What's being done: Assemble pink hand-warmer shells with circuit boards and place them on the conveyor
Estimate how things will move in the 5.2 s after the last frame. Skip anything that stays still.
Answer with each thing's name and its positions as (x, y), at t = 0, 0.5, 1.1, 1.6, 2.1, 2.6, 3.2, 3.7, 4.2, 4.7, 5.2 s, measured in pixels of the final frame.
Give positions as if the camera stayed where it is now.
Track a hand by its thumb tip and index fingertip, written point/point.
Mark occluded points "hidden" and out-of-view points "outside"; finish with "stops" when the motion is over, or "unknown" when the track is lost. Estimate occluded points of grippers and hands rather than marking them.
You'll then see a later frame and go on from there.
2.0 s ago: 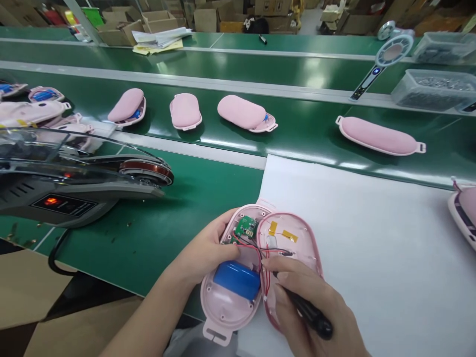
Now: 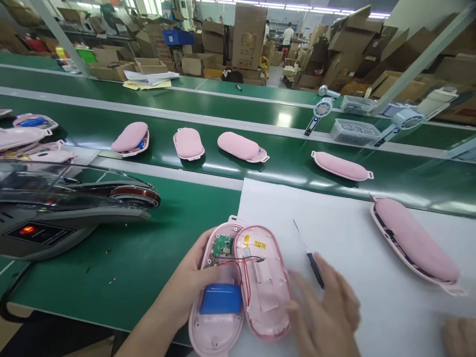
pink hand-warmer shell: (240, 285) (241, 284) (240, 283) (239, 276) (238, 283) (235, 280) (229, 271) (233, 278) (238, 282) stops
left hand: (234, 270)/(227, 230) (230, 270)/(220, 232) (231, 264)/(232, 223) (225, 263)/(219, 222) (226, 258)/(224, 218) (223, 259)/(223, 218) unknown
right hand: (293, 293)/(292, 272) (279, 278)/(287, 266) (260, 270)/(251, 282) (257, 250)/(255, 258) (237, 248)/(237, 264) (232, 253)/(233, 264) (231, 253)/(229, 258) (239, 248)/(246, 256) (230, 246)/(233, 257) (232, 254)/(233, 264) (233, 248)/(237, 268)

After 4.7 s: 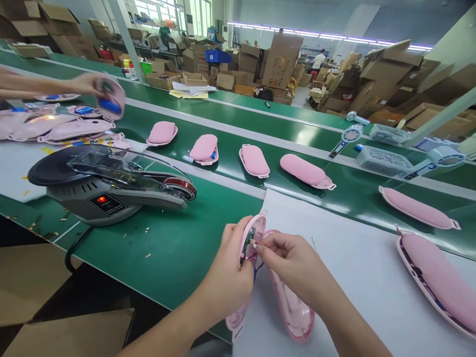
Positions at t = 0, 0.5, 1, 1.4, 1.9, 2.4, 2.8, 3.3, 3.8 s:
pink hand-warmer shell: (265, 278) (266, 279) (265, 279) (257, 283) (265, 283) (264, 281) (259, 280) (255, 273) (259, 274)
left hand: (247, 260)/(256, 219) (248, 262)/(260, 221) (245, 258)/(256, 220) (243, 243)/(241, 218) (245, 257)/(259, 242) (243, 262)/(256, 229) (249, 258)/(259, 253) (242, 253)/(242, 213) (253, 265)/(251, 227)
right hand: (260, 251)/(260, 260) (261, 246)/(264, 263) (274, 244)/(272, 240) (278, 284)/(289, 290) (281, 280)/(289, 263) (281, 287)/(282, 260) (272, 280)/(272, 255) (267, 272)/(268, 250) (271, 274)/(269, 251)

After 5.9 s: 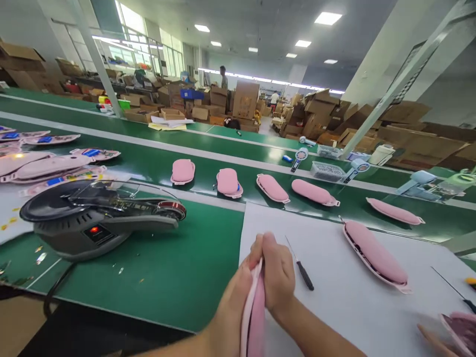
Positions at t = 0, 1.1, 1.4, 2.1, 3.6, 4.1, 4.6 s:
pink hand-warmer shell: (254, 307) (260, 281) (237, 281) (256, 254) (278, 187) stops
pink hand-warmer shell: (272, 188) (272, 188) (272, 188) (272, 188) (298, 187) (259, 257) (265, 260)
right hand: (268, 234)/(253, 277) (250, 280)/(238, 298) (261, 273)/(259, 254) (269, 259)/(262, 254) (292, 199)/(304, 190) (273, 271)/(264, 260) (273, 274)/(268, 269)

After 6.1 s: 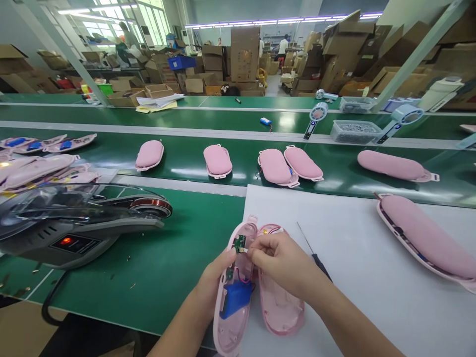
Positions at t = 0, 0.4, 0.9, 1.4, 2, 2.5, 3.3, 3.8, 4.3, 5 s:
black-handled screwdriver: (315, 256) (315, 256) (315, 256) (315, 256) (315, 256) (315, 256) (315, 256) (315, 256) (315, 256) (324, 301)
pink hand-warmer shell: (257, 288) (257, 286) (260, 289) (264, 285) (258, 287) (259, 295) (261, 293) (266, 295) (268, 294) (255, 282)
left hand: (238, 251)/(254, 251) (237, 244)/(261, 245) (240, 244)/(258, 231) (249, 240)/(263, 222) (246, 244)/(263, 231) (246, 246)/(266, 256) (245, 244)/(261, 231) (247, 249)/(257, 229) unknown
right hand: (255, 258)/(260, 269) (259, 257)/(260, 266) (255, 256)/(258, 263) (284, 241)/(280, 230) (255, 240)/(256, 257) (261, 252)/(271, 266) (259, 256)/(268, 266) (266, 261)/(276, 262) (272, 251)/(276, 262) (308, 297)/(308, 292)

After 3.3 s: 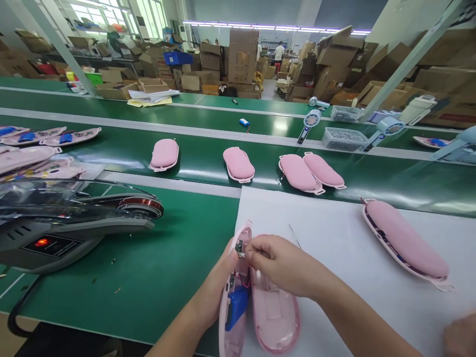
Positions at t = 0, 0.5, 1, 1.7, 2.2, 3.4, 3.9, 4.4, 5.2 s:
black-handled screwdriver: (295, 236) (295, 236) (295, 236) (321, 302) (288, 276) (271, 282) (266, 292) (318, 262) (317, 260)
pink hand-warmer shell: (254, 296) (259, 298) (261, 296) (248, 285) (247, 278) (246, 273) (245, 275) (243, 268) (249, 259)
pink hand-warmer shell: (239, 164) (239, 164) (239, 164) (239, 164) (239, 164) (239, 164) (239, 164) (239, 164) (276, 164)
right hand: (253, 258)/(261, 268) (260, 263)/(269, 264) (266, 253)/(270, 264) (301, 300)/(300, 295) (276, 281)/(281, 272) (264, 280)/(263, 273) (260, 286)/(257, 274) (327, 284)/(315, 271) (273, 167)/(281, 161)

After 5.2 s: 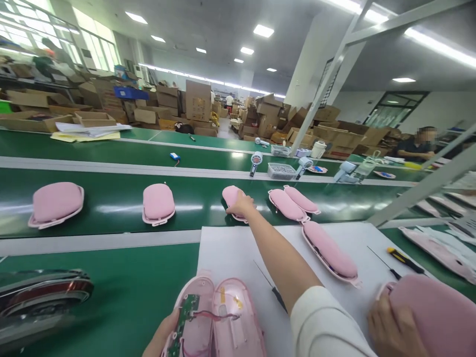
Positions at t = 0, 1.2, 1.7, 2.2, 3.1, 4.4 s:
pink hand-warmer shell: (214, 322) outside outside outside outside outside
pink hand-warmer shell: (234, 201) (292, 264) stops
left hand: (159, 281)/(182, 277) (201, 338)/(204, 300) outside/(185, 299) outside/(193, 309) outside/(193, 311) outside/(189, 342)
right hand: (232, 206)/(238, 199) outside outside/(247, 341) outside/(234, 344) outside/(230, 338) outside/(216, 343)

